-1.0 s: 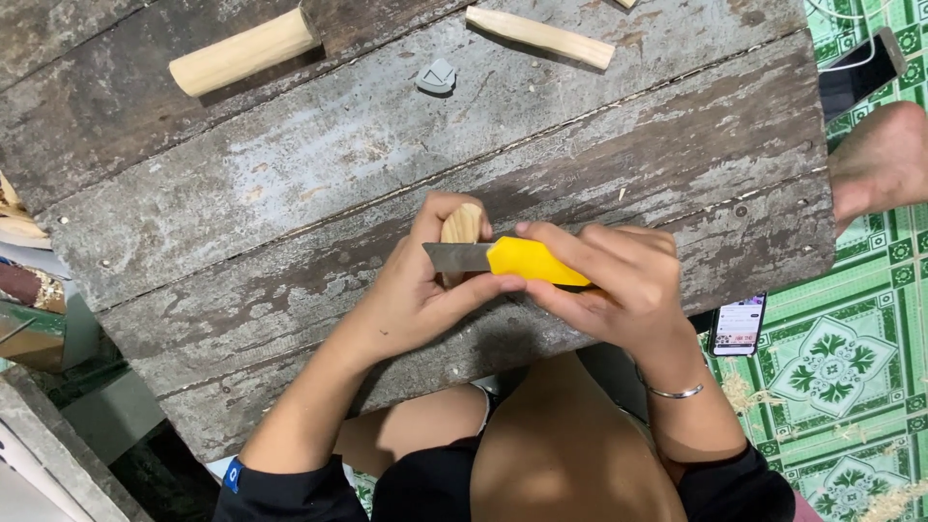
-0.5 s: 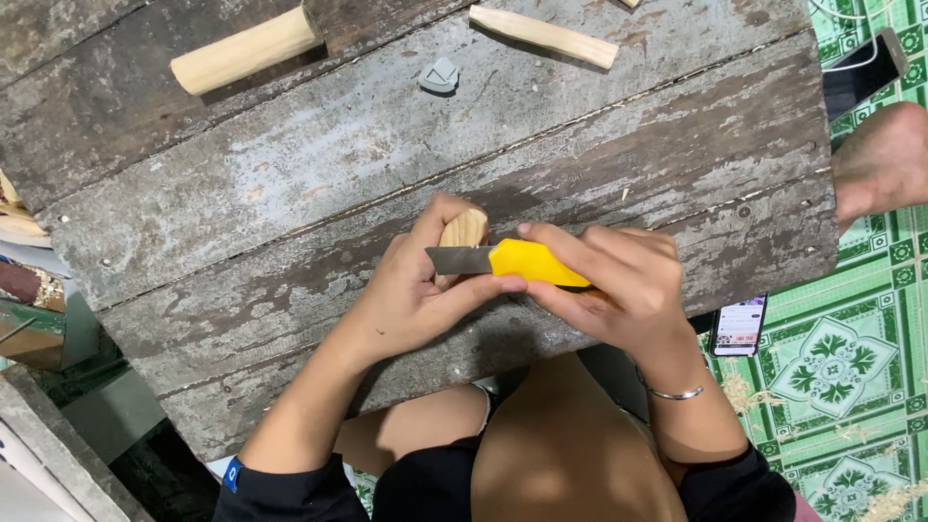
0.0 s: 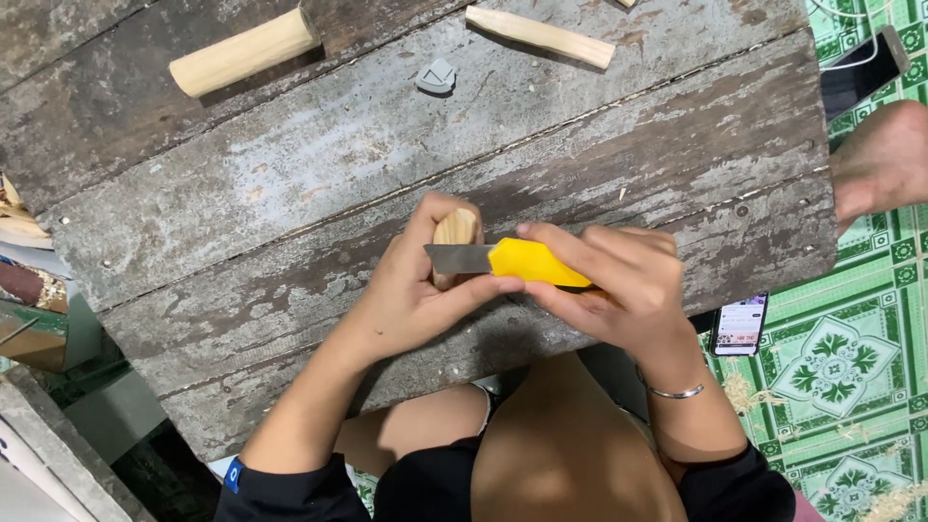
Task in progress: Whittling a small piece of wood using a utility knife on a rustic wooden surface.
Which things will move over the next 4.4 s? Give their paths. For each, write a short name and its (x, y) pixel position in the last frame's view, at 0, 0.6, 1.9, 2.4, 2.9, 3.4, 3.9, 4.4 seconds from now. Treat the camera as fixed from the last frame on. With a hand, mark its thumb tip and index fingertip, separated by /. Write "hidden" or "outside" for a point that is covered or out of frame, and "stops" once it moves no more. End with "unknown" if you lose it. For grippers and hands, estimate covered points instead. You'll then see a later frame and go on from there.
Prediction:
left hand: (510, 286)/(476, 233) (510, 289)/(474, 251) (513, 283)/(484, 240) (512, 290)/(484, 240) (512, 277)/(486, 228) (510, 281)/(476, 234) (505, 281)/(474, 247) (496, 284)/(468, 254)
right hand: (520, 278)/(526, 230) (518, 280)/(527, 231) (516, 280)/(510, 223) (522, 281)/(516, 219) (513, 266)/(521, 213) (518, 271)/(521, 215) (517, 272)/(511, 211) (508, 269)/(510, 209)

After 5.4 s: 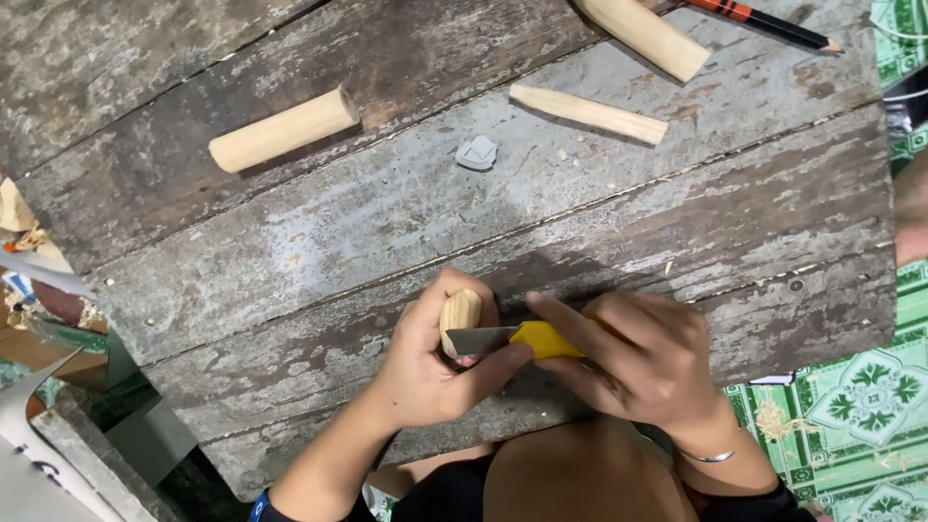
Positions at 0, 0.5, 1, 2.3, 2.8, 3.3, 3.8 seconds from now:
yellow utility knife: (541, 339) (542, 332) (594, 317) (558, 351) (559, 355) (561, 352) (565, 347)
short carved wood piece: (460, 322) (451, 323) (432, 334) (501, 360) (496, 346) (491, 333) (489, 339)
left hand: (526, 347)/(487, 324) (515, 359)/(481, 327) (424, 342)/(452, 354) (490, 390)/(517, 330) (559, 379)/(543, 275) (550, 365)/(504, 350) (541, 351)/(509, 353)
right hand: (547, 359)/(542, 299) (543, 352)/(543, 291) (584, 341)/(588, 277) (556, 373)/(553, 311) (563, 376)/(552, 317) (566, 378)/(565, 319) (570, 372)/(566, 319)

